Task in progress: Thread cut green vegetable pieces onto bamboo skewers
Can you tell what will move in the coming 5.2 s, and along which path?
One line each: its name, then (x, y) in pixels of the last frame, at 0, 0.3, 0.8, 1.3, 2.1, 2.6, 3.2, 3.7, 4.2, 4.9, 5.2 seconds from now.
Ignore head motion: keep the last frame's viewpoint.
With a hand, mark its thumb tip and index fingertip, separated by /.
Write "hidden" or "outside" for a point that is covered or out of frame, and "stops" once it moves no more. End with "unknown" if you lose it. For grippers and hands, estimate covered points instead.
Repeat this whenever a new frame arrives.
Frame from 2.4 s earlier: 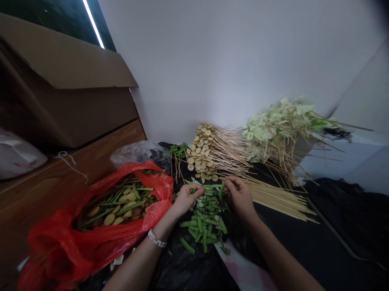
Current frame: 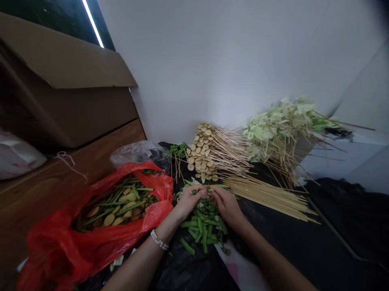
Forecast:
green bean: hidden hidden (212, 186) (216, 184) (210, 187) (210, 189) (209, 189) (221, 187) (206, 189) (209, 191) (211, 190)
handful of green bean pieces: (195, 192) (188, 187) (196, 194) (190, 194) (194, 191) (197, 194) (192, 190) (197, 195) (197, 194) (195, 193) (194, 192)
left hand: (209, 189)/(210, 196) (191, 176)/(193, 179) (201, 183)/(202, 189) (192, 182)/(195, 181) (207, 189)/(207, 189) (205, 193)/(210, 192) (204, 187)/(204, 190) (212, 195)/(213, 196) (208, 196)/(208, 198) (208, 193)/(207, 199) (208, 192)/(209, 196)
right hand: (214, 194)/(207, 191) (215, 190)/(214, 189) (223, 184)/(219, 186) (227, 186)/(225, 186) (215, 193)/(213, 187) (215, 194)/(212, 193) (213, 195)/(210, 192) (225, 182)/(226, 183) (215, 194)/(207, 191) (212, 195)/(208, 196) (213, 192)/(210, 192)

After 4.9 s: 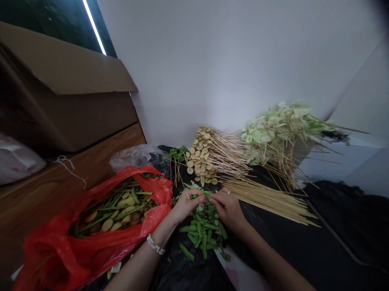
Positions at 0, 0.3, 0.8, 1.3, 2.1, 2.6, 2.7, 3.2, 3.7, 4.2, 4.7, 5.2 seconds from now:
green bean: (208, 195) (210, 193) (226, 194) (212, 194) (207, 195) (212, 191) (208, 192) hidden hidden hidden hidden hidden
green bean: hidden hidden hidden hidden hidden hidden hidden (205, 192) (211, 191) (211, 184) (208, 191) (208, 195)
handful of green bean pieces: (194, 196) (193, 196) (195, 201) (195, 199) (194, 195) (190, 197) (193, 203) (185, 196) (185, 200) (186, 192) (194, 196) (196, 199)
left hand: (207, 196)/(206, 203) (207, 196)/(208, 200) (205, 207)/(205, 203) (209, 201)/(209, 201) (207, 194)/(206, 197) (194, 185)/(196, 186) (201, 190)/(203, 189) (189, 182)/(189, 184) (190, 181)/(190, 185) (197, 186)/(197, 184) (206, 195)/(206, 198) (207, 199)/(209, 202)
right hand: (211, 199)/(207, 200) (212, 195)/(209, 195) (231, 180)/(229, 179) (214, 194)/(212, 188) (212, 198)/(205, 196) (213, 192)/(218, 193) (211, 194)/(215, 195) (213, 198)/(210, 196) (224, 191)/(222, 191) (225, 183)/(227, 184) (211, 198)/(208, 193) (211, 200)/(210, 200)

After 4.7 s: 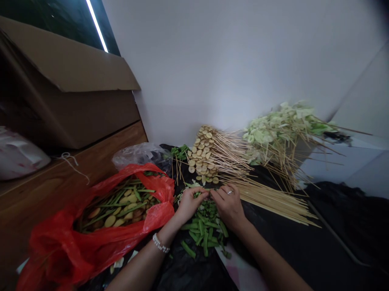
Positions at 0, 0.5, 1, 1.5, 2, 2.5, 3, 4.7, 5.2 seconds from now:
green bean: (210, 190) (209, 194) (208, 196) (223, 195) (214, 200) (213, 193) hidden hidden hidden
handful of green bean pieces: (196, 195) (198, 197) (196, 195) (195, 194) (198, 198) (199, 197) (186, 194) (192, 192) (197, 195)
left hand: (208, 193)/(208, 197) (209, 197)/(211, 201) (208, 196)/(207, 198) (208, 196)/(207, 197) (212, 199)/(213, 202) (212, 198)/(211, 201) (191, 178)/(191, 182) (204, 189)/(203, 188) (208, 195)/(210, 197)
right hand: (213, 196)/(210, 192) (213, 199)/(211, 199) (213, 201)/(207, 197) (232, 180)/(233, 180) (221, 186)/(222, 187) (218, 188)/(219, 190) (221, 187)/(223, 189) (218, 194)/(216, 195) (213, 197)/(210, 194)

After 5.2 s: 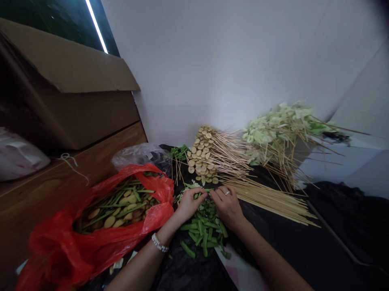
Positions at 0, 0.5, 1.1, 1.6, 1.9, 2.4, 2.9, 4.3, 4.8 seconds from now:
green bean: (208, 191) (209, 196) (221, 192) (215, 189) (213, 192) (209, 198) (222, 194) hidden hidden
handful of green bean pieces: (196, 196) (200, 199) (195, 194) (197, 196) (197, 197) (200, 202) (196, 198) (183, 198) (188, 189)
left hand: (208, 195)/(209, 197) (206, 200)/(211, 199) (202, 196)/(205, 197) (209, 196)/(212, 193) (207, 196)/(211, 196) (205, 201)/(208, 203) (205, 199)/(204, 202) (187, 178)/(186, 183) (199, 185)/(197, 191)
right hand: (212, 197)/(209, 194) (211, 200)/(211, 201) (224, 189)/(220, 186) (224, 184)/(223, 185) (218, 191)/(216, 182) (212, 201)/(209, 202) (225, 187)/(222, 184) (218, 188)/(213, 187) (223, 187)/(218, 184)

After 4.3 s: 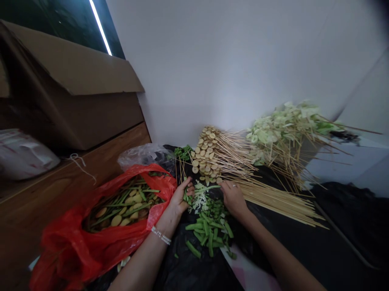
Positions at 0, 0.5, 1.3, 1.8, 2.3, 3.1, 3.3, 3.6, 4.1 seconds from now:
pale green bean: (212, 188) (215, 185) (212, 194) (214, 192) (229, 191) (228, 191) (227, 192) (223, 190) (214, 194)
handful of green bean pieces: (187, 197) (192, 189) (198, 194) (198, 193) (196, 192) (203, 198) (203, 198) (198, 190) (192, 201)
left hand: (191, 178)/(190, 182) (203, 184)/(202, 191) (211, 194)/(212, 199) (210, 191)/(212, 195) (209, 190)/(210, 194) (216, 200)/(216, 205) (212, 200)/(214, 204) (207, 192)/(206, 195) (200, 185)/(195, 188)
right hand: (222, 188)/(218, 187) (228, 187)/(223, 184) (218, 197)/(211, 194) (216, 196)/(213, 196) (232, 182)/(230, 181) (230, 183)/(228, 182) (229, 184)/(227, 182) (227, 186)/(226, 185) (216, 198)/(215, 198)

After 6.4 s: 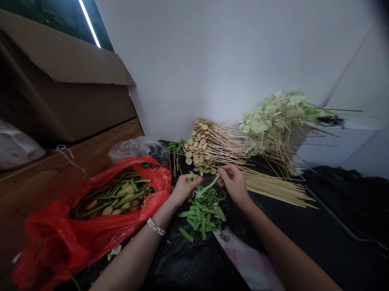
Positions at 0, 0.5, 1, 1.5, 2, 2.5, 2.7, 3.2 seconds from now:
pale green bean: (211, 184) (213, 183) (212, 182) (210, 182) (208, 178) (214, 171) (208, 172) (204, 176)
handful of green bean pieces: (190, 179) (196, 185) (196, 185) (197, 186) (189, 177) (178, 178) (189, 177) (192, 181)
left hand: (204, 178)/(203, 181) (210, 189)/(209, 189) (209, 187)/(208, 191) (211, 189)/(209, 193) (202, 175)/(200, 179) (180, 162)/(183, 168) (199, 176)/(199, 172) (206, 181)/(203, 180)
right hand: (218, 169)/(222, 171) (215, 171)/(220, 173) (213, 174)/(211, 178) (209, 179)/(210, 183) (211, 176)/(214, 179) (218, 172)/(219, 171) (214, 175)/(212, 174) (207, 180)/(206, 176)

